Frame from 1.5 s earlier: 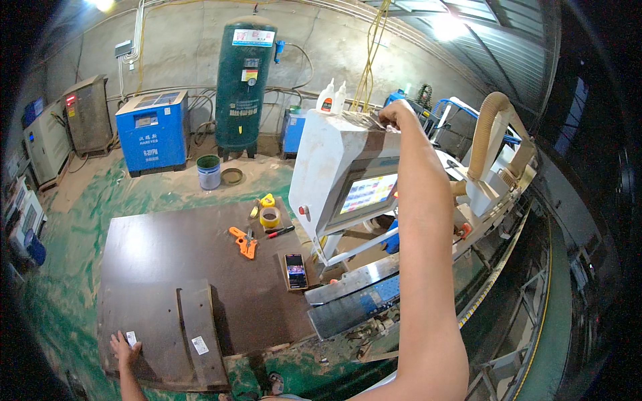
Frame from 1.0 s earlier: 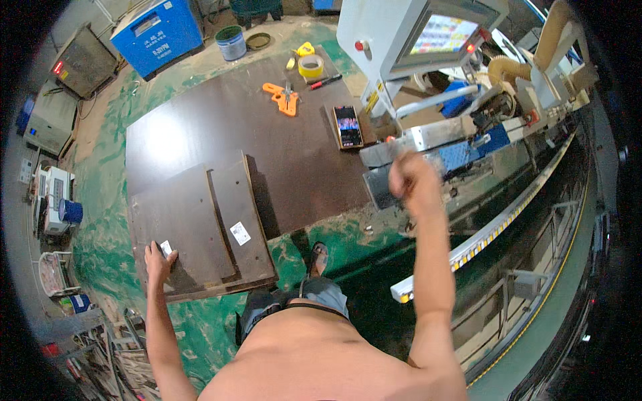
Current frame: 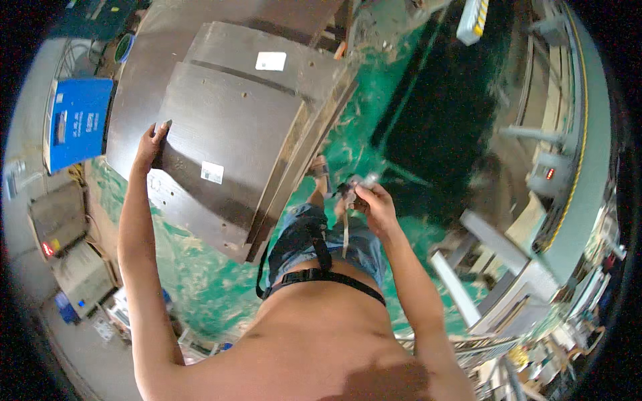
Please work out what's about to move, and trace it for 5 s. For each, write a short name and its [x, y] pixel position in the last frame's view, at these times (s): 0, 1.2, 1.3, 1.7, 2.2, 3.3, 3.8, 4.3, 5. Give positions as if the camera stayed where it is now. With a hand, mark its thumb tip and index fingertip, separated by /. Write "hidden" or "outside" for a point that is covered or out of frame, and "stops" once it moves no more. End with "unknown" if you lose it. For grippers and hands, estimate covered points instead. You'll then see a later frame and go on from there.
stack of dark brown panels with white labels: [241, 140] [236, 96] [237, 92] [235, 97] [246, 94] [245, 97] [243, 101] [244, 106] [240, 115]
flat metal scraper blade: [365, 184] [259, 228] [260, 228] [281, 232] [276, 230] [298, 202] [313, 174] [327, 150] [351, 110]
left hand: [166, 127]/[157, 127] [170, 84]/[171, 89] [168, 81]/[168, 88] [171, 83]/[173, 87] [173, 79]/[171, 85] [172, 82]/[169, 91] [170, 86]/[167, 94] [170, 89]/[172, 99] [169, 94]/[168, 106]
right hand: [361, 191]/[360, 190] [257, 243]/[270, 233] [254, 242]/[265, 235] [272, 247]/[274, 243] [276, 238]/[271, 239] [293, 212]/[290, 211] [306, 183]/[303, 179] [324, 156]/[319, 159] [358, 108]/[351, 115]

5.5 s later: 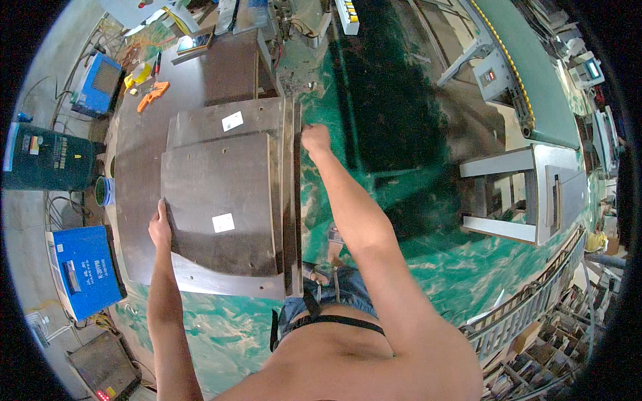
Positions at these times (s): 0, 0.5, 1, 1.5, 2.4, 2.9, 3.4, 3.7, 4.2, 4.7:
stack of dark brown panels with white labels: [229, 200] [232, 198] [241, 181] [235, 193] [223, 220] [236, 223] [234, 222] [241, 218] [224, 231] [216, 203]
flat metal scraper blade: [304, 124] [335, 112] [330, 223] [327, 219] [323, 248] [363, 239] [346, 275] [309, 293] [314, 258] [326, 288]
left hand: [163, 201]/[164, 214] [162, 200]/[165, 212] [174, 184]/[176, 196] [173, 209]/[176, 221] [166, 258]/[183, 262] [178, 254]/[195, 256] [159, 233]/[150, 229] [166, 186]/[158, 171] [166, 225]/[159, 213] [156, 244]/[154, 240]
right hand: [311, 121]/[310, 125] [337, 120]/[333, 125] [337, 238]/[333, 244] [333, 223]/[330, 230] [323, 253]/[318, 256] [358, 234]/[350, 240] [350, 277]/[345, 278] [311, 297]/[311, 289] [322, 251]/[316, 244] [327, 292]/[321, 290]

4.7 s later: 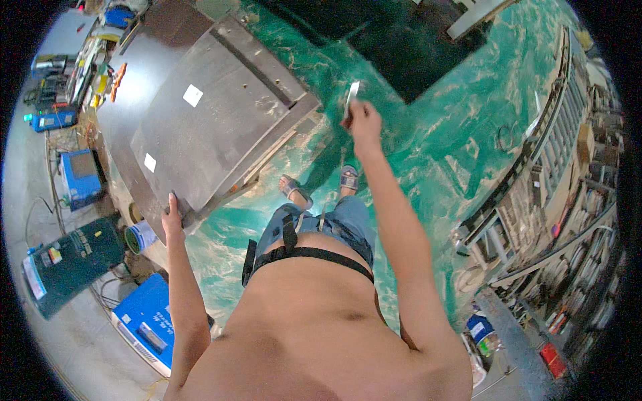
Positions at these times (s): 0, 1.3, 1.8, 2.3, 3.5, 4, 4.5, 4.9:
stack of dark brown panels with white labels: [211, 120] [191, 131] [202, 128] [214, 108] [193, 131] [213, 110] [217, 120] [208, 128]
flat metal scraper blade: [351, 99] [286, 112] [284, 122] [307, 89] [325, 170] [302, 183] [290, 184] [266, 193]
left hand: [173, 194]/[175, 203] [152, 201]/[160, 204] [152, 196]/[164, 199] [157, 168]/[162, 181] [192, 179]/[205, 180] [214, 205]/[225, 193] [195, 171]/[199, 167] [191, 183]/[193, 180]
right hand: [355, 101]/[349, 107] [289, 131]/[295, 117] [286, 133]/[293, 120] [308, 98]/[311, 100] [321, 172]/[326, 162] [309, 181]/[305, 176] [297, 181]/[298, 173] [270, 190]/[270, 185]

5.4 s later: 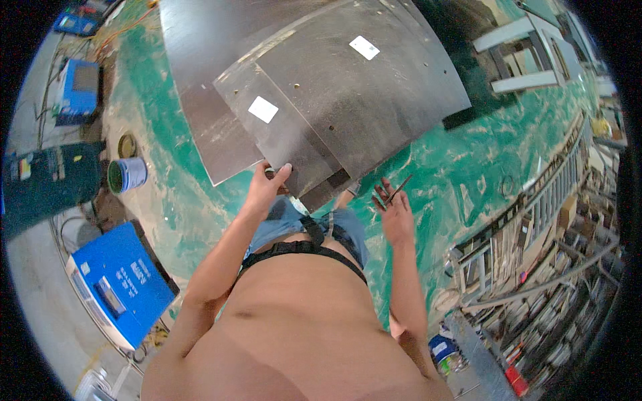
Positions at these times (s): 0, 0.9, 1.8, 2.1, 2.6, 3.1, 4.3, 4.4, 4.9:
stack of dark brown panels with white labels: [341, 95] [344, 93] [352, 108] [352, 107] [356, 110] [360, 108] [358, 107] [354, 101] [326, 76]
flat metal scraper blade: [398, 189] [298, 193] [280, 183] [273, 163] [326, 189] [374, 223] [393, 189] [382, 182] [362, 205]
left hand: [291, 166]/[279, 164] [292, 43]/[290, 24] [304, 91]/[297, 73] [298, 87]/[289, 71] [301, 88]/[294, 72] [296, 83]/[289, 68] [281, 88]/[278, 72] [277, 80]/[275, 66] [258, 40]/[260, 38]
right hand: [400, 193]/[396, 193] [294, 199]/[290, 196] [272, 183]/[273, 183] [269, 168]/[270, 166] [323, 191]/[321, 186] [366, 221]/[365, 215] [381, 197]/[383, 196] [374, 192]/[374, 192] [352, 212]/[351, 211]

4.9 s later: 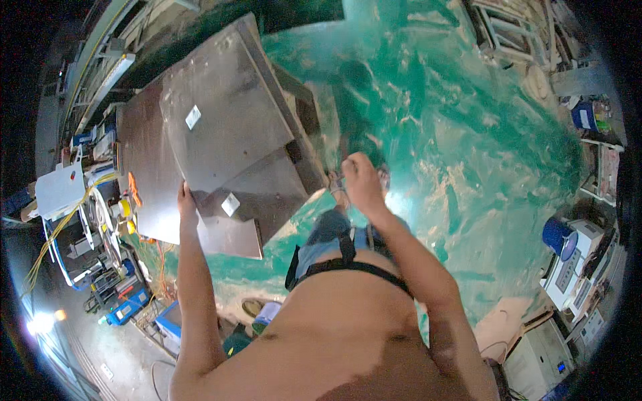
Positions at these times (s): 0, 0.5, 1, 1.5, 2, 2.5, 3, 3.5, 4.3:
flat metal scraper blade: [344, 151] [333, 168] [328, 166] [324, 142] [317, 122] [310, 109] [297, 81] [290, 54] [295, 77]
left hand: [188, 185]/[190, 182] [187, 184]/[194, 185] [189, 184]/[190, 183] [189, 185]/[192, 184] [191, 186]/[193, 185] [193, 188]/[196, 188] [196, 193]/[197, 190] [192, 171]/[191, 175] [182, 149]/[182, 160]
right hand: [345, 165]/[347, 165] [342, 177]/[342, 184] [336, 171]/[338, 175] [330, 153]/[333, 158] [321, 131]/[324, 137] [314, 109]/[319, 118] [303, 86]/[307, 93] [296, 64]/[300, 70] [301, 74]/[301, 80]

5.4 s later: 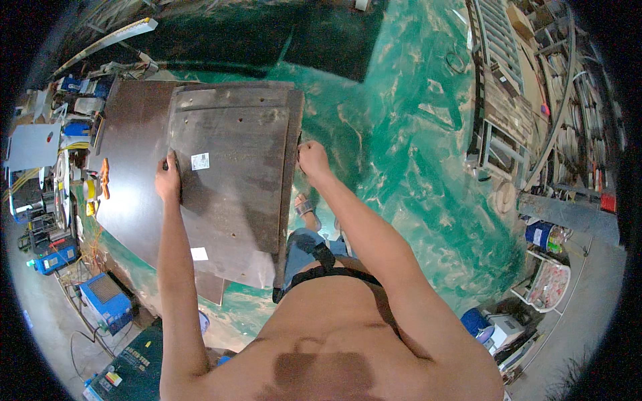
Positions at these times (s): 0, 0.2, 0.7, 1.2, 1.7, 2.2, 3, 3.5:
stack of dark brown panels with white labels: [233, 180] [235, 180] [236, 181] [235, 183] [238, 202] [240, 225] [240, 217] [238, 215]
flat metal scraper blade: [301, 139] [310, 111] [306, 106] [334, 86] [327, 93] [278, 106] [307, 114] [292, 105]
left hand: [173, 153]/[168, 160] [175, 153]/[171, 159] [174, 156]/[169, 162] [169, 163]/[165, 167] [161, 253]/[160, 262] [208, 299]/[219, 300] [204, 289]/[220, 291] [204, 288]/[221, 294]
right hand: [304, 146]/[302, 150] [313, 125]/[311, 128] [315, 107]/[314, 113] [337, 89]/[332, 95] [332, 98]/[331, 105] [286, 103]/[287, 113] [321, 110]/[328, 114] [305, 101]/[310, 106]

